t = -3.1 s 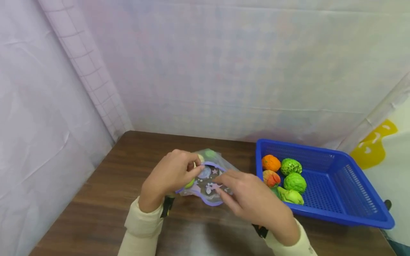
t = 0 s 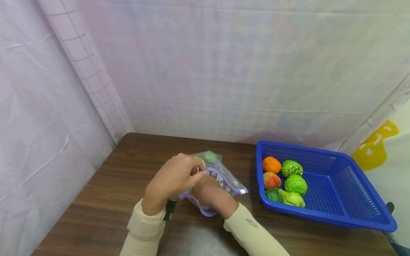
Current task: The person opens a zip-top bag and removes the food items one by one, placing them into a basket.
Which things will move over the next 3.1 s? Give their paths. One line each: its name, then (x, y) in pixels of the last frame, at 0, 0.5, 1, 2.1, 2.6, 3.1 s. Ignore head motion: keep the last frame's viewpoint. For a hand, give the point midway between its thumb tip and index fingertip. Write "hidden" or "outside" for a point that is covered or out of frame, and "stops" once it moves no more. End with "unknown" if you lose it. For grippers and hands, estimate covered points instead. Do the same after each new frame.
clear zip-top bag with purple trim: (215, 178) (214, 175) (212, 172) (209, 170) (207, 173) (207, 178)
light green pear: hidden (193, 189) (198, 187) (208, 190) (213, 194) (230, 192)
right hand: (188, 187) (192, 189) (199, 191) (202, 189) (209, 194) (223, 195)

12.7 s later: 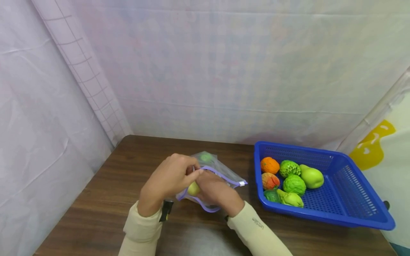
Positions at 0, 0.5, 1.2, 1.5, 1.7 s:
pale yellow oval fruit: (194, 188) (198, 187) (203, 191) (211, 195) (226, 192)
right hand: (192, 185) (199, 186) (200, 190) (209, 195) (220, 194)

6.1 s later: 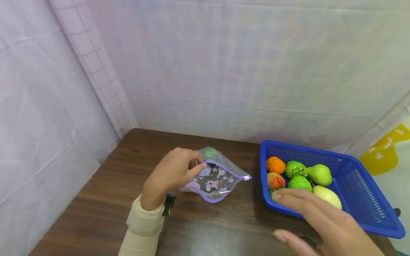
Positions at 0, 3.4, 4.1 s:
dark green lime: (210, 153) hidden (221, 194)
left hand: (202, 165) (216, 173) (209, 171)

